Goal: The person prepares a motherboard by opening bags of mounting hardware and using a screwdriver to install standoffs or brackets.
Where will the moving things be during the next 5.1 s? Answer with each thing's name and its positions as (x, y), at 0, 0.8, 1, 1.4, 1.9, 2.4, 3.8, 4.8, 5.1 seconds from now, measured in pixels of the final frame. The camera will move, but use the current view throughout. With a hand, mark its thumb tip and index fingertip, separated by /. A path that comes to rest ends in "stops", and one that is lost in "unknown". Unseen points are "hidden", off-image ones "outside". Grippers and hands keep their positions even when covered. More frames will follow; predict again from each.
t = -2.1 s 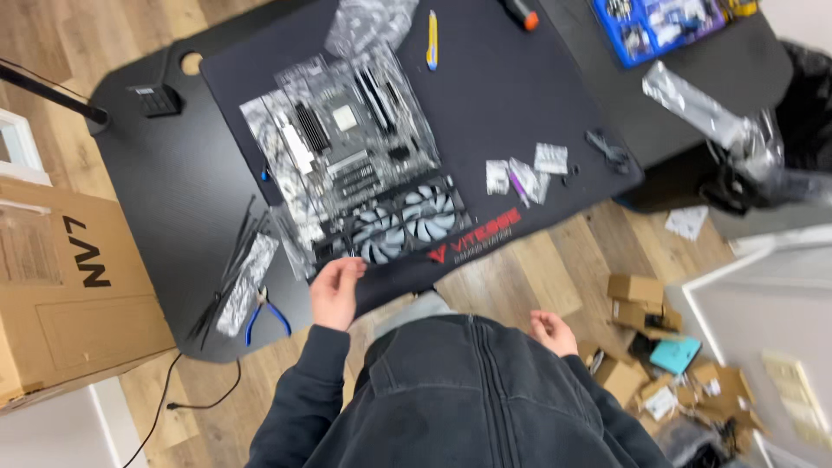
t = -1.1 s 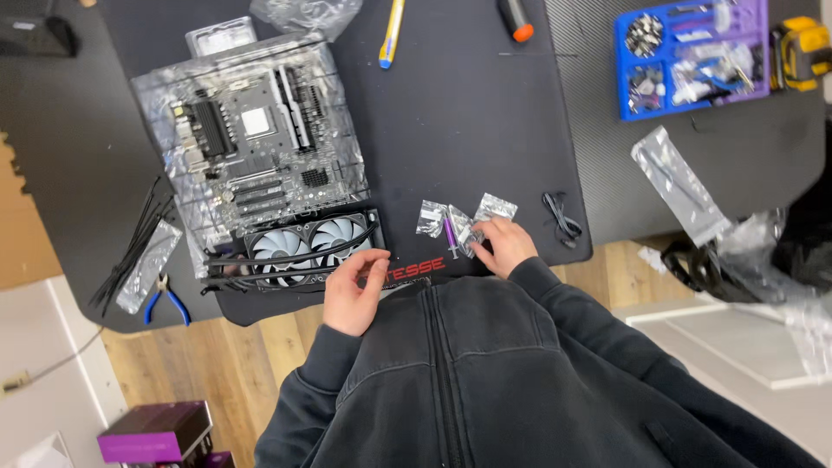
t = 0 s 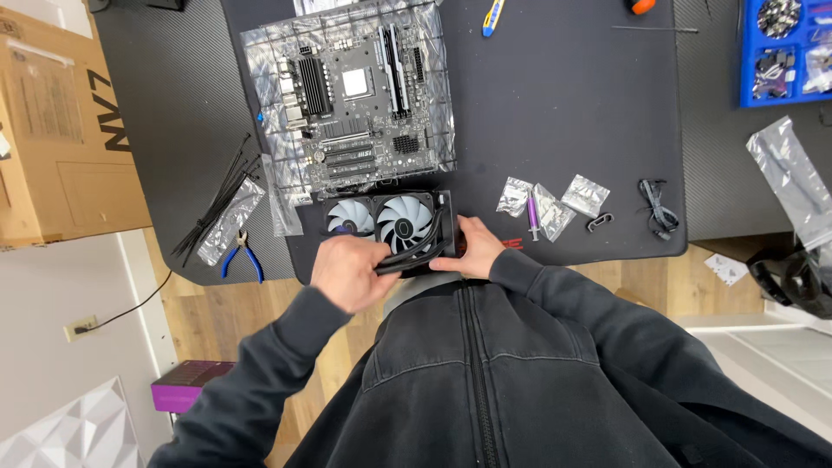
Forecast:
black liquid cooler radiator with two white fans: (383, 226) (588, 99) (599, 47) (562, 65) (573, 55) stops
large crumpled clear plastic bag: outside outside outside outside outside outside (528, 301) outside outside
clear plastic CPU clamshell: (322, 5) (322, 5) (322, 5) (322, 5) (322, 5) (322, 5) (496, 266) outside outside
left hand: (399, 273)/(376, 271) (651, 44)/(611, 128) outside/(641, 29) outside outside outside (470, 297)/(497, 281) (802, 332)/(805, 339) (666, 329)/(669, 334)
right hand: (427, 265)/(453, 217) (648, 28)/(639, 35) outside outside/(579, 19) (634, 51)/(630, 16) (747, 153)/(745, 142) (506, 278)/(494, 251) outside outside

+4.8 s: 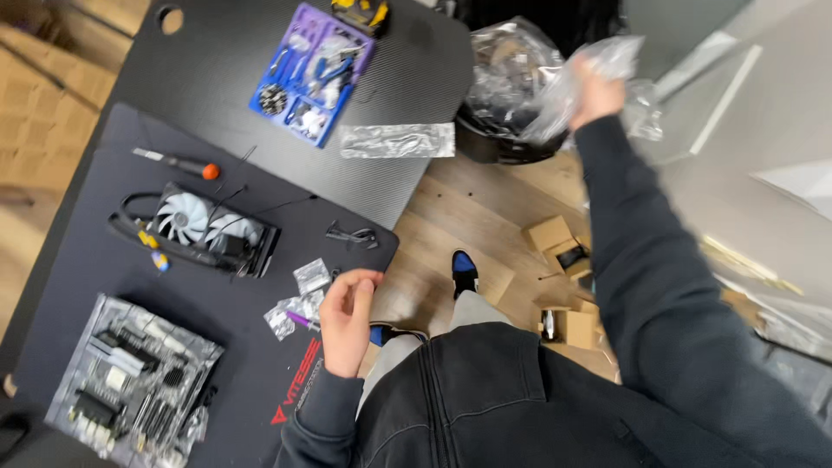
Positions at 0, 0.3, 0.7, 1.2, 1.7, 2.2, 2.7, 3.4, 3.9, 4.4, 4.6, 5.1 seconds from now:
large crumpled clear plastic bag: (585, 85) (516, 86) (516, 86) (516, 86) hidden hidden hidden hidden hidden hidden hidden hidden
clear plastic CPU clamshell: (487, 117) (542, 54) hidden hidden hidden hidden hidden hidden hidden hidden hidden hidden
clear plastic bracket bag: hidden hidden hidden (202, 438) (202, 438) (202, 438) (202, 438) (202, 438) (202, 438) (202, 438) (202, 438) (232, 440)
left hand: (367, 286)/(379, 283) (349, 346)/(361, 344) (354, 373)/(364, 370) (304, 450)/(310, 445) outside outside outside outside outside (291, 464)/(292, 459) outside/(244, 462) (237, 441)/(226, 438)
right hand: (582, 61)/(600, 71) (605, 25)/(616, 20) (410, 287)/(414, 296) (414, 283)/(417, 286) (351, 386)/(358, 385) (310, 409)/(311, 402) (330, 357)/(329, 345) (331, 344)/(332, 341) (332, 342)/(331, 339) (329, 349)/(331, 345) (327, 350)/(328, 346) (260, 387)/(260, 383)

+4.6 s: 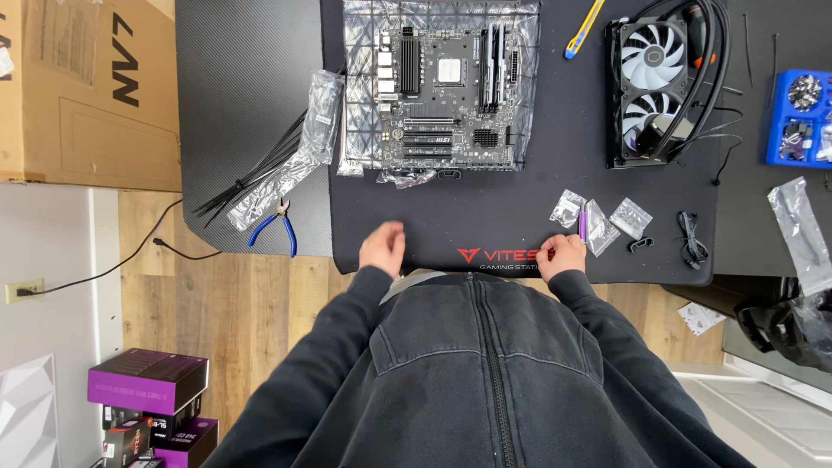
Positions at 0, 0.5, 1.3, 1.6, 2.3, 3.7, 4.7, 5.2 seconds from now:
clear plastic bracket bag: (407, 177) (439, 214) (484, 247) (485, 247) (492, 264) (515, 264) (498, 262) (433, 181)
black cooler mounting bracket: hidden hidden hidden hidden hidden (522, 266) (525, 281) (551, 252)
black cooler mounting bracket: hidden hidden hidden hidden hidden (521, 264) (523, 278) (550, 251)
left hand: (403, 236)/(403, 229) (438, 219)/(432, 205) (501, 267)/(495, 237) (493, 260)/(493, 237) (502, 270)/(494, 267) (493, 267)/(498, 260) (481, 283)/(481, 274) (447, 232)/(431, 201)
right hand: (543, 251)/(546, 251) (543, 229)/(537, 224) (486, 247)/(483, 248) (494, 242)/(490, 249) (506, 254)/(515, 275) (526, 269)/(512, 247) (526, 277)/(525, 269) (560, 252)/(560, 242)

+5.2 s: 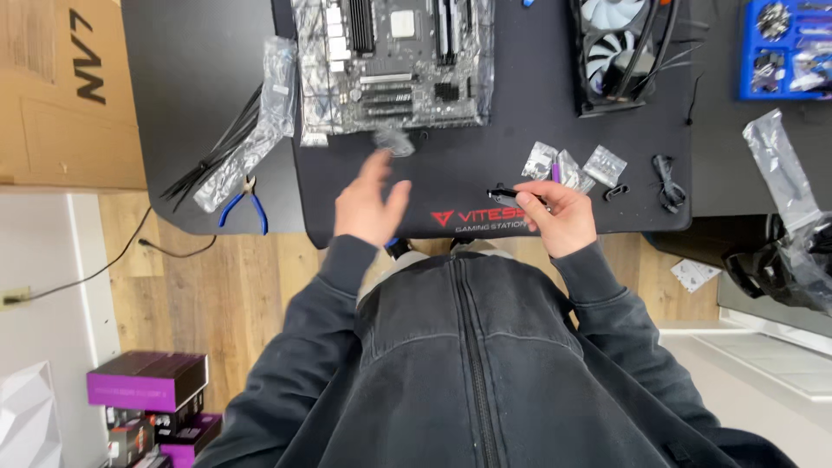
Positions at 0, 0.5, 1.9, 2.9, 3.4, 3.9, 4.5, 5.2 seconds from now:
clear plastic bracket bag: (394, 140) (438, 156) stops
black cooler mounting bracket: (510, 194) (460, 201) (415, 102) (407, 54) stops
black cooler mounting bracket: (510, 194) (461, 199) (449, 106) (472, 52) (484, 26) (440, 49) (434, 47) (415, 45)
left hand: (404, 184)/(386, 153) (443, 200)/(439, 187) (394, 115)/(403, 102) (385, 64)/(377, 52) (398, 34)/(400, 18) (422, 62)/(421, 49) (417, 41)/(417, 32) (415, 31)/(417, 29)
right hand: (519, 194)/(520, 184) (457, 214)/(459, 189) (435, 93)/(429, 88) (428, 64)/(432, 57) (474, 31)/(462, 17) (435, 20)/(422, 13) (418, 70)/(432, 43) (419, 64)/outside

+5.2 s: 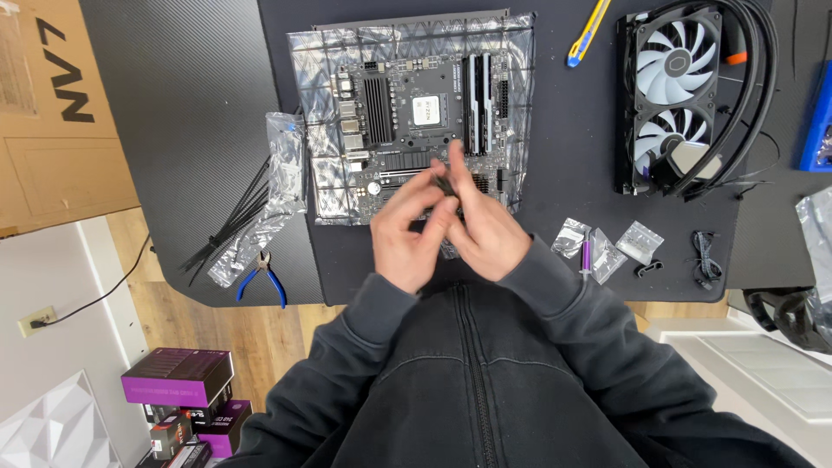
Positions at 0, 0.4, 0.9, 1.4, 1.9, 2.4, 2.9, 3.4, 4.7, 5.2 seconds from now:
black cooler mounting bracket: (446, 189) (444, 173) (430, 129) (425, 74) (424, 79) (424, 93) stops
small clear bag of screws: (569, 238) (569, 238) (569, 238) (569, 238) (569, 238) (569, 238) (573, 234) (481, 327) (503, 359) (523, 347)
left hand: (450, 196)/(451, 189) (430, 177)/(444, 159) (408, 137)/(408, 127) (391, 84)/(390, 90) (399, 88)/(399, 68) (368, 254)/(371, 262) (408, 318)/(401, 322) (465, 365)/(461, 326) (506, 359)/(501, 357) (511, 363)/(500, 366)
right hand: (451, 212)/(458, 141) (457, 183)/(447, 161) (460, 131)/(453, 129) (451, 72)/(444, 76) (453, 87)/(445, 62) (570, 257)/(569, 261) (572, 257)/(578, 258) (488, 333)/(490, 341) (511, 370)/(514, 383) (534, 349)/(540, 363)

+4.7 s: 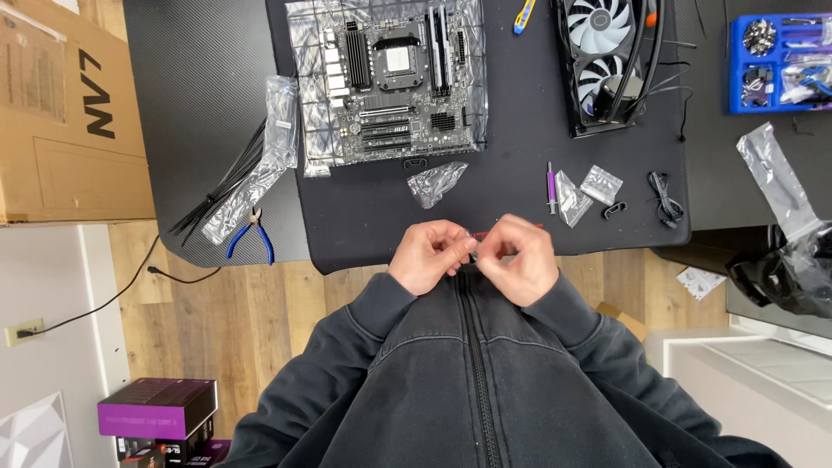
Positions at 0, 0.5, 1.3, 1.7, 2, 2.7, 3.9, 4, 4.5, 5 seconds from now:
small clear bag of screws: (473, 250) (492, 236) (488, 219) (480, 202) (479, 199) (432, 205) (384, 180) stops
left hand: (474, 241)/(471, 247) (479, 243)/(469, 251) (496, 234)/(487, 216) (488, 189)/(485, 213) (488, 186)/(483, 214) (453, 215)/(436, 225) (346, 244)/(346, 246) (342, 243)/(343, 243) (454, 287)/(461, 288) (601, 279)/(607, 275)
right hand: (479, 247)/(482, 256) (499, 229)/(506, 242) (500, 222)/(496, 227) (530, 218)/(519, 230) (527, 221)/(516, 233) (514, 217)/(508, 227) (489, 256)/(491, 243) (481, 263)/(483, 249) (452, 294)/(478, 239) (585, 288)/(583, 195)

